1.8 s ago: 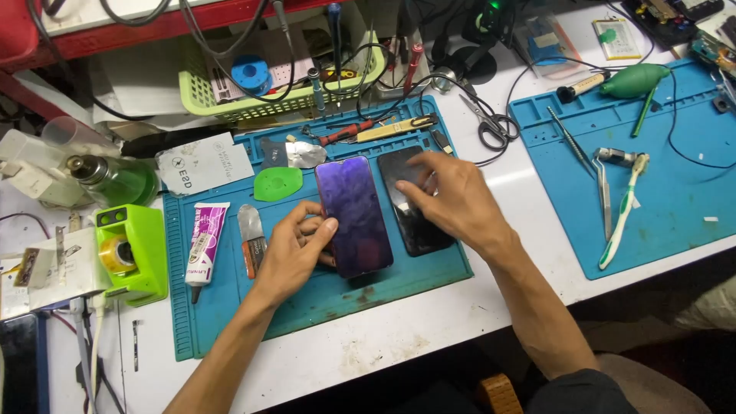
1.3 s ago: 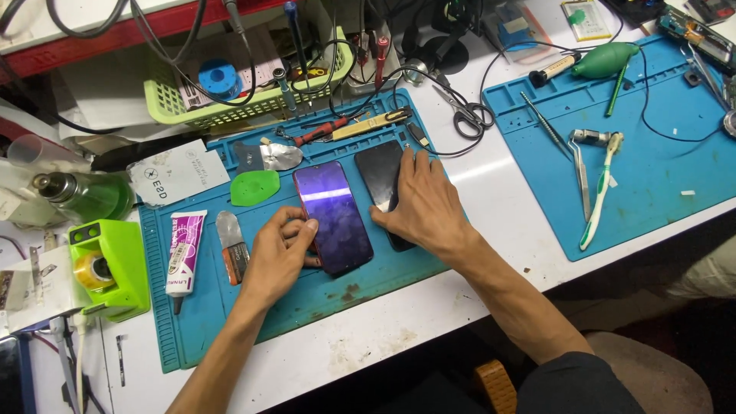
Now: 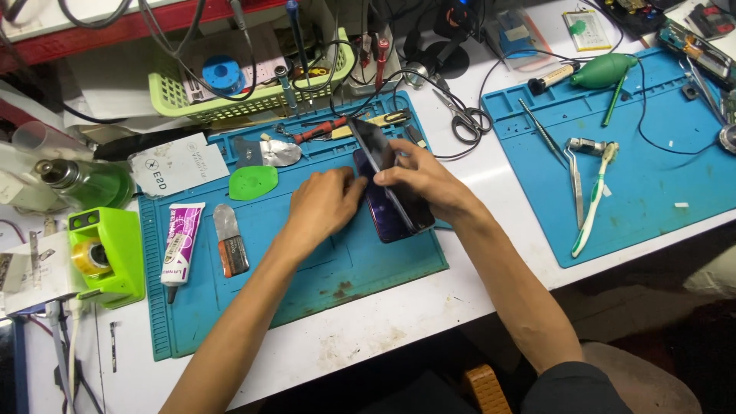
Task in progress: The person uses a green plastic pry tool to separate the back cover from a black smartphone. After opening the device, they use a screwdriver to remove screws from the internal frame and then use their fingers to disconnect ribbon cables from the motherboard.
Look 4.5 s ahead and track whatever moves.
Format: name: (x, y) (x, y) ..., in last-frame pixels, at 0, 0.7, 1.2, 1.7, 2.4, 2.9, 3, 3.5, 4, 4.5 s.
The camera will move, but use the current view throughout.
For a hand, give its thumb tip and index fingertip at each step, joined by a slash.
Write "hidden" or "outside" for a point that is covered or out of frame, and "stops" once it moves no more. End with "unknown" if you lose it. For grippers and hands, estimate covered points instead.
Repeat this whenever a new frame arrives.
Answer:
purple-screen smartphone: (385, 210) (383, 189) stops
black smartphone: (391, 175) (316, 247) (301, 214) (301, 258) (313, 212) (310, 215) (310, 215) (317, 208) stops
metal pry blade with black-orange handle: (230, 240) (230, 240) (230, 240) (230, 240) (226, 236) (228, 237) (226, 238) (277, 281) (285, 297) (290, 310)
left hand: (366, 182)/(352, 198) (313, 265)/(310, 251) (275, 235)/(273, 235) (261, 203)/(267, 193) (229, 223)/(204, 214) (233, 241)/(208, 221) (229, 239)/(216, 226) (291, 248)/(292, 266) (306, 259)/(309, 275) (310, 266)/(309, 282)
right hand: (374, 182)/(374, 152) (318, 223)/(303, 210) (322, 211)/(309, 194) (313, 225)/(281, 294) (313, 234)/(300, 189) (309, 237)/(294, 198) (308, 237)/(294, 197) (314, 227)/(307, 188) (310, 229)/(308, 179) (306, 236)/(320, 171)

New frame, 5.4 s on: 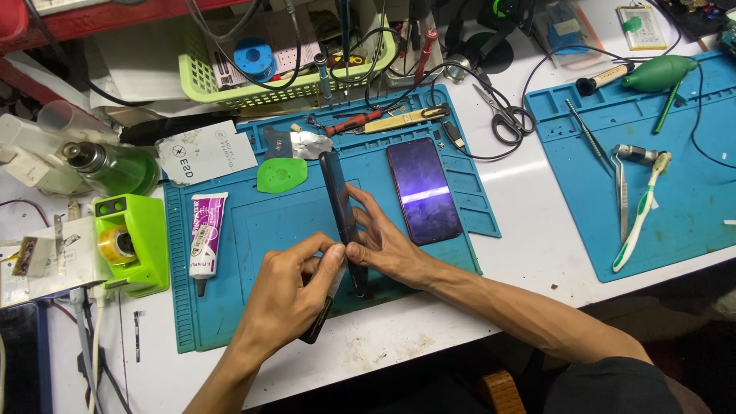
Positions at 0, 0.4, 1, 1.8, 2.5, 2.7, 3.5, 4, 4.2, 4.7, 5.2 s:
black smartphone: (344, 223) (336, 242) (332, 253) (345, 241) (355, 234) (355, 225) (364, 205) (372, 199) (370, 199) (357, 208) (341, 233)
metal pry blade with black-orange handle: (325, 299) (309, 291) (289, 274) (246, 227) (243, 233) stops
green plastic pry tool: (282, 175) (282, 175) (282, 175) (282, 175) (287, 198) (302, 235) (341, 265) (342, 266) (341, 264) (335, 261) (309, 248)
left hand: (344, 251)/(343, 272) (323, 240)/(321, 266) (291, 220)/(306, 244) (243, 209)/(229, 189) (301, 204)/(291, 183) (310, 225)/(316, 216) (360, 255)/(359, 267) (359, 257)/(352, 266) (359, 256)/(352, 263) (359, 249)/(352, 267) (321, 226)/(327, 237)
right hand: (348, 247)/(340, 184) (342, 273)/(331, 200) (331, 286)/(318, 202) (346, 254)/(329, 197) (352, 258)/(334, 184) (353, 240)/(343, 175) (364, 214)/(368, 153) (362, 216)/(389, 145) (360, 216)/(386, 146) (357, 224)/(364, 157) (339, 248)/(338, 175)

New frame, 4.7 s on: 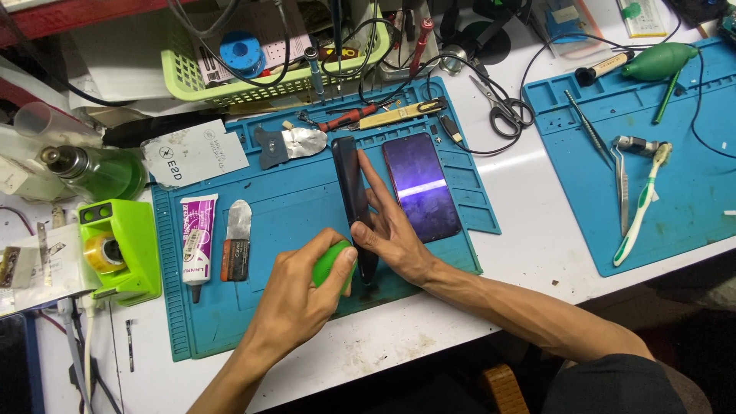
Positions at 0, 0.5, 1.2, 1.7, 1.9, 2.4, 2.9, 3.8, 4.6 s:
black smartphone: (354, 209) (338, 235) (338, 252) (348, 259) (354, 260) (362, 256) (360, 237) (359, 231) (360, 227)
green plastic pry tool: (332, 265) (305, 252) (288, 246) (301, 255) (307, 260) (263, 241) (277, 198) (277, 202) (287, 193)
left hand: (357, 252)/(350, 269) (317, 229)/(323, 240) (297, 218)/(306, 234) (311, 226)/(322, 242) (318, 230)/(324, 244) (289, 211)/(295, 230) (282, 200)/(288, 208) (271, 206)/(284, 216) (262, 199)/(290, 207)
right hand: (354, 226)/(360, 155) (337, 251)/(333, 174) (315, 275)/(302, 189) (322, 263)/(312, 177) (328, 255)/(304, 189) (330, 240)/(303, 200) (323, 215)/(292, 210) (320, 218)/(290, 226) (318, 203)/(291, 210)

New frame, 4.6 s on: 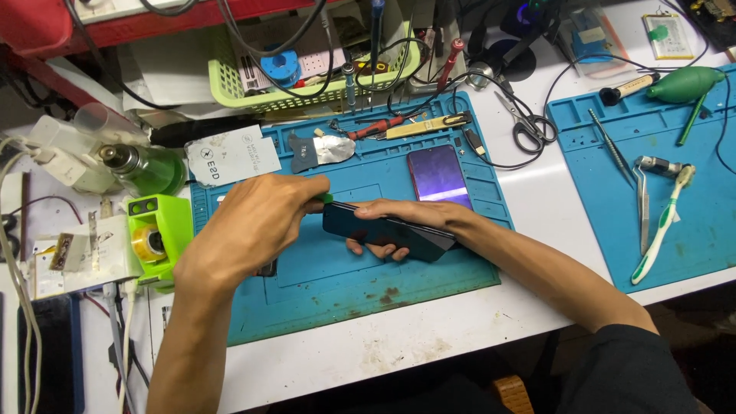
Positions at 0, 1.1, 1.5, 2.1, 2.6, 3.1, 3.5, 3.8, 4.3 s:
black smartphone: (386, 232) (387, 230) (385, 225) (379, 238) (380, 241) (380, 234) (377, 233) (373, 233) (371, 228)
green plastic pry tool: (324, 198) (315, 199) (313, 197) (308, 208) (298, 213) (301, 202) (303, 200) (306, 197) (310, 203)
left hand: (300, 202)/(324, 211) (303, 210)/(316, 215) (312, 201)/(316, 209) (307, 214)/(316, 220) (309, 213)/(320, 212) (319, 196)/(319, 208) (318, 188)/(318, 201) stops
right hand: (350, 208)/(321, 214) (357, 204)/(331, 223) (361, 193)/(325, 215) (359, 243)/(337, 241) (365, 246)/(327, 239) (370, 242)/(335, 240) (366, 242)/(332, 240) (357, 237)/(330, 233) (361, 201)/(317, 197)

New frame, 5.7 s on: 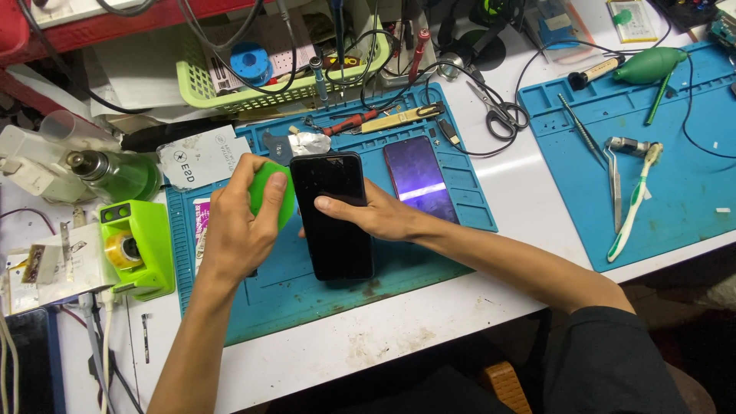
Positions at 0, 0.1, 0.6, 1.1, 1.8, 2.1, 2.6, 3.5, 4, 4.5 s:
black smartphone: (332, 216) (332, 216) (339, 205) (346, 190) (363, 165) (354, 189) (350, 212) (339, 223) (309, 218) (297, 214)
black phone back cover: hidden hidden hidden hidden hidden hidden hidden (347, 196) (345, 211) (335, 200)
green plastic pry tool: (273, 193) (273, 195) (286, 202) (299, 207) (311, 211) (287, 208) (285, 224) stops
left hand: (280, 175)/(283, 181) (283, 178)/(285, 183) (298, 184)/(299, 191) (311, 190)/(311, 197) (314, 191)/(317, 204) (286, 191)/(283, 202) (338, 204)/(314, 157) (368, 230)/(301, 187) (322, 208)/(277, 167) (264, 178)/(271, 161)
right hand: (316, 212)/(288, 199) (317, 213)/(291, 200) (329, 186)/(312, 177) (321, 156)/(307, 165) (358, 113)/(328, 141) (370, 126)/(315, 168) (362, 165)/(306, 197) (356, 188)/(293, 188) (324, 183)/(292, 187) (316, 197)/(304, 191)

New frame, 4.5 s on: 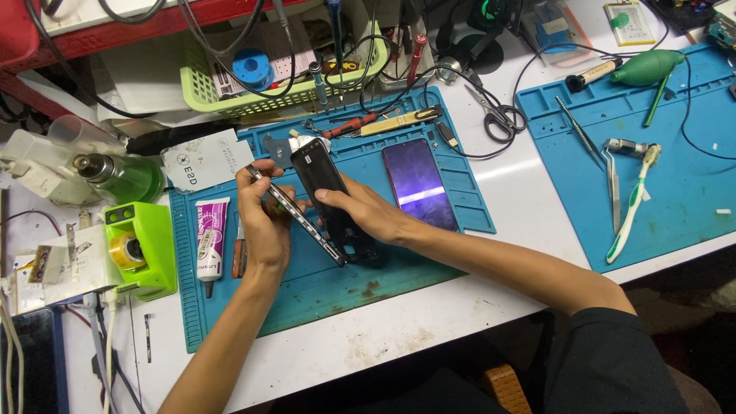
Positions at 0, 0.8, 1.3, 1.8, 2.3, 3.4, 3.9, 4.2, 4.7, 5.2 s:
black smartphone: (297, 215) (315, 218) (311, 205) (321, 252) (326, 234) (345, 223) (353, 228) (355, 240) (358, 233) (360, 236)
black phone back cover: (333, 201) (325, 205) (331, 204) (321, 244) (327, 226) (296, 232) (296, 239) (300, 248) (304, 254) (310, 256)
left hand: (265, 180)/(271, 163) (283, 187)/(283, 170) (270, 168)/(270, 157) (342, 289)/(306, 207) (341, 267)/(316, 209) (297, 215)/(278, 233) (281, 222)/(272, 179) (279, 217)/(273, 195) (280, 230)/(274, 210) (278, 219)/(278, 206)
right hand: (315, 198)/(303, 193) (302, 221)/(301, 192) (327, 238)/(310, 196) (356, 270)/(302, 214) (356, 253)/(306, 188) (348, 212)/(335, 208) (352, 236)/(347, 192) (350, 253)/(354, 183) (361, 224)/(365, 173) (365, 232)/(370, 184)

